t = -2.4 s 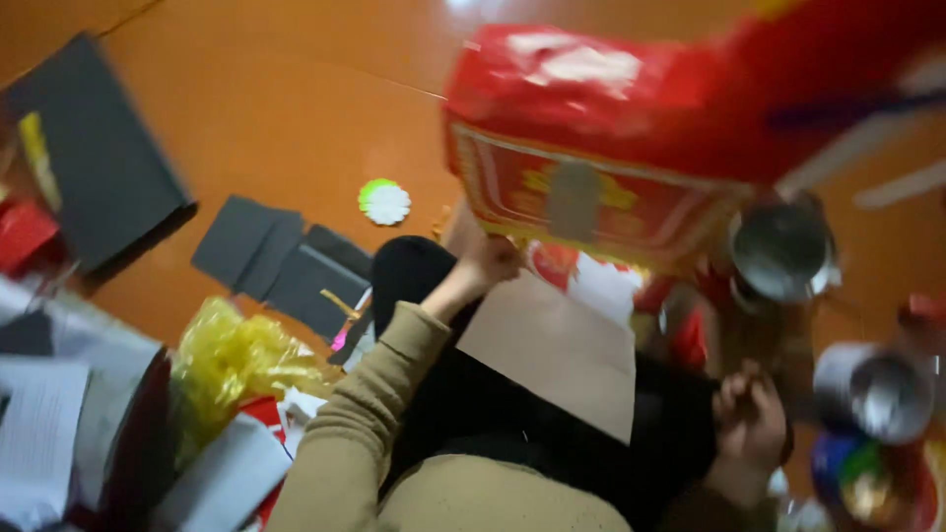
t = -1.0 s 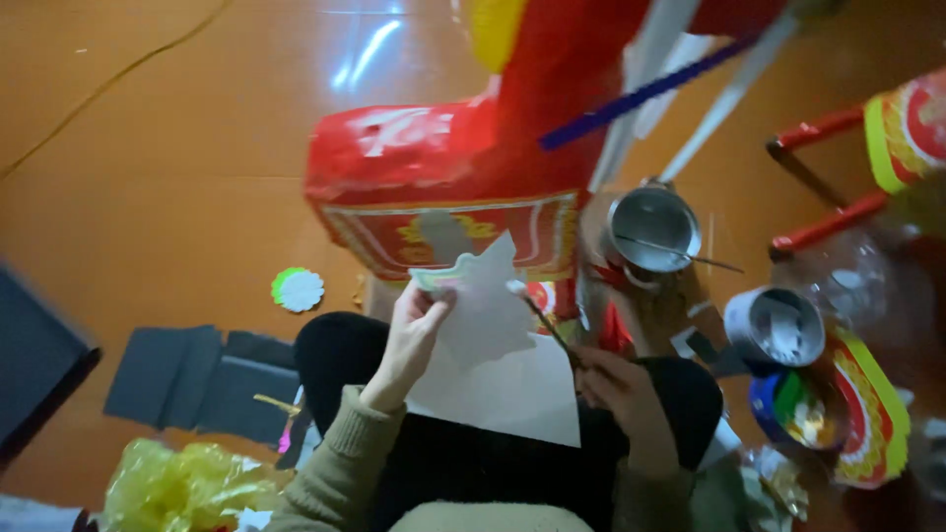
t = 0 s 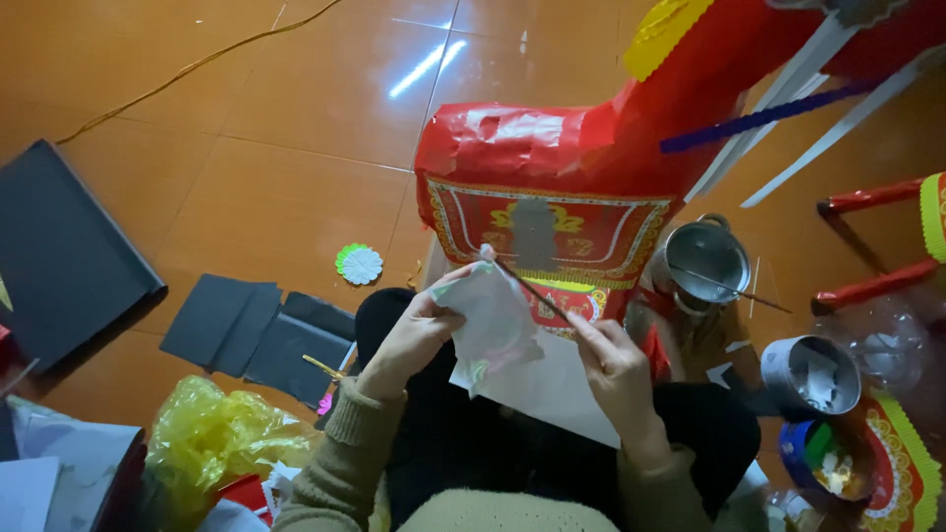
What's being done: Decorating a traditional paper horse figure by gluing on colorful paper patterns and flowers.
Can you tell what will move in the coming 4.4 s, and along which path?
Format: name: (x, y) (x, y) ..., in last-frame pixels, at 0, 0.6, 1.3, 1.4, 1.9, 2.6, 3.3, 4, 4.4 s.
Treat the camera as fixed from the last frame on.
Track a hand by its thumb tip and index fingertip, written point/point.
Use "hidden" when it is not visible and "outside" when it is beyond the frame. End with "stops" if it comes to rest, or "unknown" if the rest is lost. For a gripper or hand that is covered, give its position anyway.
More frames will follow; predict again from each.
pink patterned paper saddle cutout: (488, 322) (473, 282) (445, 280) (446, 282) (429, 251) (434, 271) (440, 260) (511, 320) (551, 322)
wooden glue stick: (532, 291) (485, 328) (521, 302) (524, 294) (470, 312) (517, 319) (482, 359) hidden hidden
left hand: (464, 321)/(469, 266) (441, 281)/(454, 258) (408, 273)/(433, 258) (397, 268)/(420, 253) (440, 290)/(448, 273) (401, 277)/(418, 262) (409, 261)/(422, 250) (483, 306)/(501, 292) (460, 278)/(479, 269)
right hand: (579, 339)/(569, 314) (525, 379)/(518, 352) (549, 346)/(541, 321) (549, 346)/(544, 322) (508, 363)/(503, 336) (541, 360)/(539, 339) (522, 395)/(512, 378) (677, 305)/(684, 280) (593, 288)/(583, 271)

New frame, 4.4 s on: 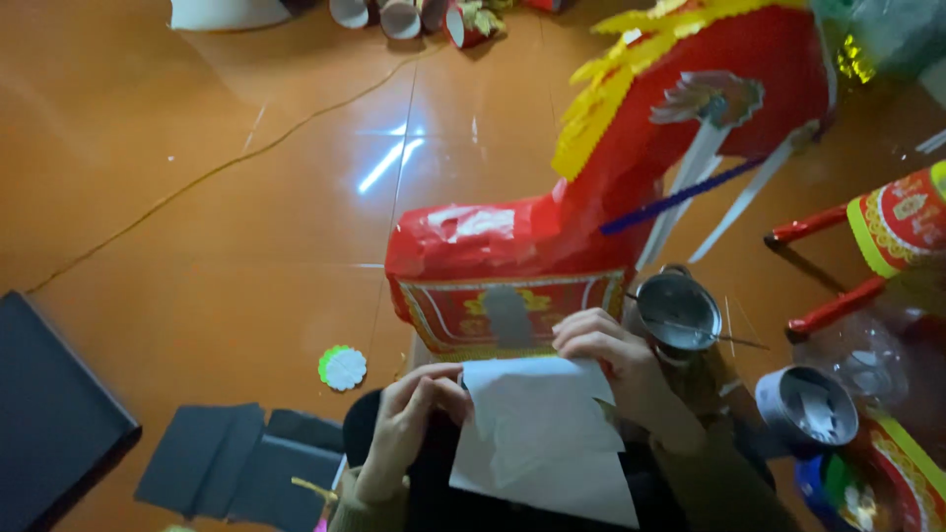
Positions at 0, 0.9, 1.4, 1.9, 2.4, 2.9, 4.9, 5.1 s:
red paper horse: (576, 222) (576, 222) (576, 222) (576, 222) (576, 222) (576, 222) (579, 162) (570, 153)
pink patterned paper saddle cutout: (540, 414) (445, 195) (450, 228) (454, 241) (454, 244) (461, 215) (571, 42) (571, 42)
left hand: (446, 380)/(463, 368) (439, 243)/(442, 208) (445, 259)/(448, 233) (467, 274)/(453, 230) (471, 282)/(456, 228) (462, 301)/(449, 231) (537, 352)/(532, 326) (489, 317)/(475, 292)
right hand: (571, 379)/(559, 361) (510, 214)/(507, 214) (511, 232)/(514, 233) (423, 195)/(441, 206) (447, 224)/(468, 206) (503, 294)/(495, 231) (584, 257)/(590, 254) (575, 275)/(595, 271)

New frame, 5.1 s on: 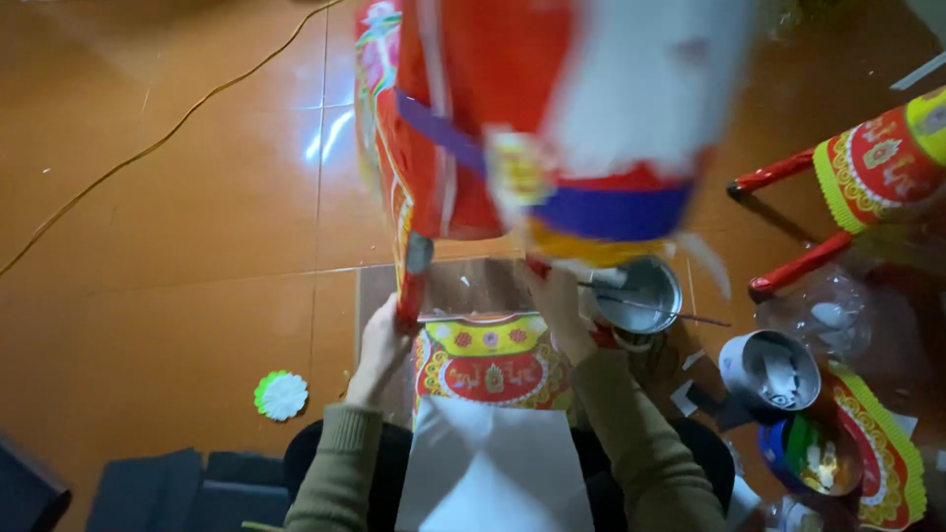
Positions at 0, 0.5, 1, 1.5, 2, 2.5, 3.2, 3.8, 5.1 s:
red paper horse: (495, 133) (491, 156) (482, 168) (479, 210) stops
wooden glue stick: hidden (594, 288) (594, 288) (594, 288) (594, 288) (594, 288) (594, 288) (594, 288) (618, 382)
red and yellow paper chest bib: (879, 446) (879, 446) (879, 446) (879, 446) (888, 425) (773, 383) (510, 368) (483, 405) (482, 402)
left hand: (428, 330)/(409, 304) (432, 328)/(420, 303) (422, 336)/(407, 313) (480, 503)/(487, 502) outside outside (490, 503)/(487, 473) (433, 412)/(434, 380) (420, 420)/(428, 388)
right hand: (521, 266)/(544, 257) (530, 298)/(547, 275) (540, 327)/(559, 296) (793, 481)/(799, 473) (901, 488)/(907, 481) (751, 395)/(761, 397) (543, 439)/(538, 421) (551, 417)/(551, 414) (634, 397)/(629, 383)

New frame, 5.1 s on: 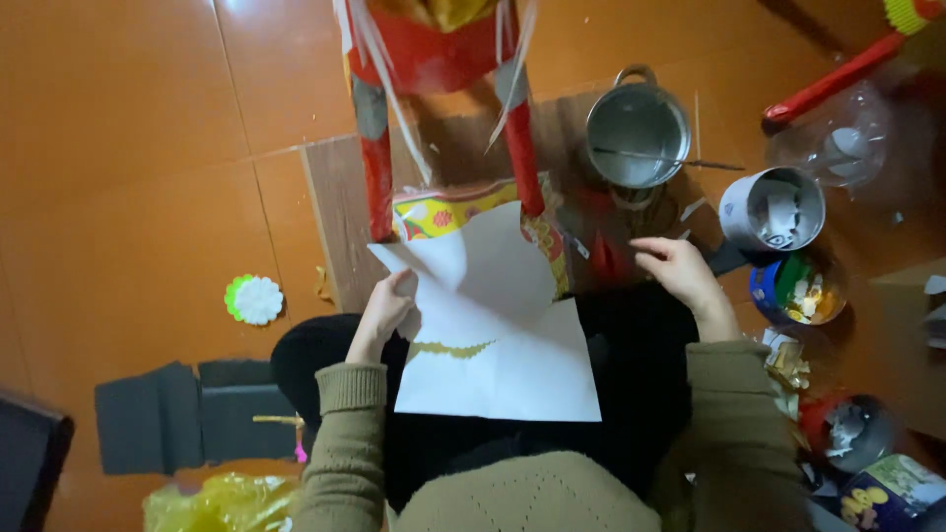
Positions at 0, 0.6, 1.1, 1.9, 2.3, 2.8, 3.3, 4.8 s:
wooden glue stick: (621, 244) (548, 232) (466, 256) (422, 281) (426, 313) (437, 326) (555, 219) (667, 186)
red and yellow paper chest bib: (473, 281) (469, 279) (464, 287) (473, 277) (467, 276) (466, 272) (467, 279) (486, 263)
left hand: (410, 304)/(413, 270) (411, 310)/(418, 273) (408, 294)/(409, 268) (411, 284)/(414, 274) (397, 273)/(401, 273) (401, 285)/(406, 281) (397, 314)/(402, 286) (478, 294)/(467, 254)
right hand: (637, 256)/(631, 243) (574, 266)/(572, 254) (520, 277)/(501, 264) (467, 298)/(455, 285) (480, 330)/(469, 323) (494, 339)/(479, 333) (594, 234)/(578, 223) (457, 214)/(470, 204)

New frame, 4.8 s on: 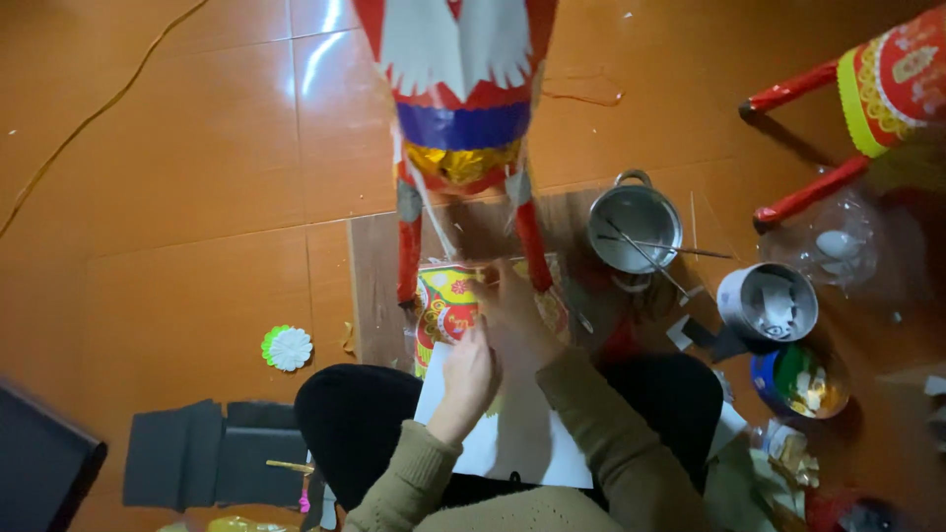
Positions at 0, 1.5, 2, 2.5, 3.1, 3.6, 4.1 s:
red and yellow paper chest bib: (495, 325) (532, 381) (480, 282) (470, 224) (472, 204) (470, 209) (463, 213)
left hand: (487, 353)/(480, 316) (495, 285)/(504, 276) (388, 229)/(395, 230) (364, 165)/(374, 170) (375, 120)/(385, 123) (391, 102)/(390, 104) (392, 97)/(392, 101)
right hand: (474, 281)/(485, 273) (533, 294)/(534, 321) (561, 206)/(552, 210) (558, 140)/(551, 146) (539, 102)/(538, 109) (532, 84)/(515, 95) (524, 111)/(514, 112)

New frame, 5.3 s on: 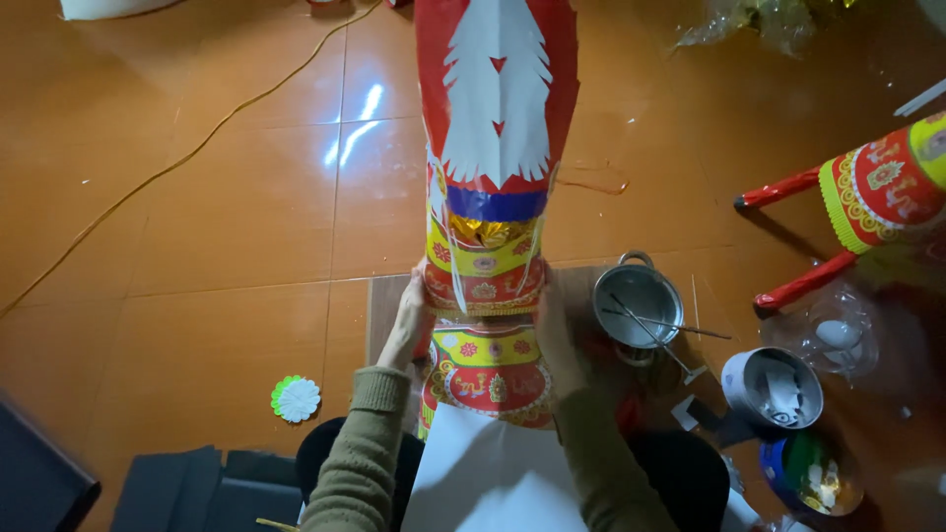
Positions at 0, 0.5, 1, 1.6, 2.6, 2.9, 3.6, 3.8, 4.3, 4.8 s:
red paper horse: (491, 185) (491, 185) (491, 185) (491, 185) (491, 185) (491, 185) (485, 166) (489, 169) (486, 167) (487, 179)
wooden glue stick: (650, 332) (650, 332) (650, 332) (650, 332) (623, 346) (618, 344) (613, 170) (595, 186) (607, 142) (469, 126)
red and yellow paper chest bib: (485, 273) (490, 293) stops
left hand: (414, 262)/(440, 253) (456, 213)/(430, 178) (423, 192)/(416, 191) (405, 270)/(411, 247) (437, 279)/(442, 269) (487, 282)/(501, 249) (494, 271)/(494, 223) (494, 271)/(495, 224) (492, 274)/(499, 225) (493, 284)/(504, 240)
right hand: (546, 272)/(536, 246) (541, 170)/(549, 154) (532, 201)/(572, 150) (555, 248)/(560, 223) (634, 364)/(631, 351) (633, 353)/(623, 343) (647, 244)/(637, 213) (623, 255)/(620, 223) (625, 220)/(632, 191) (672, 37)/(635, 49)

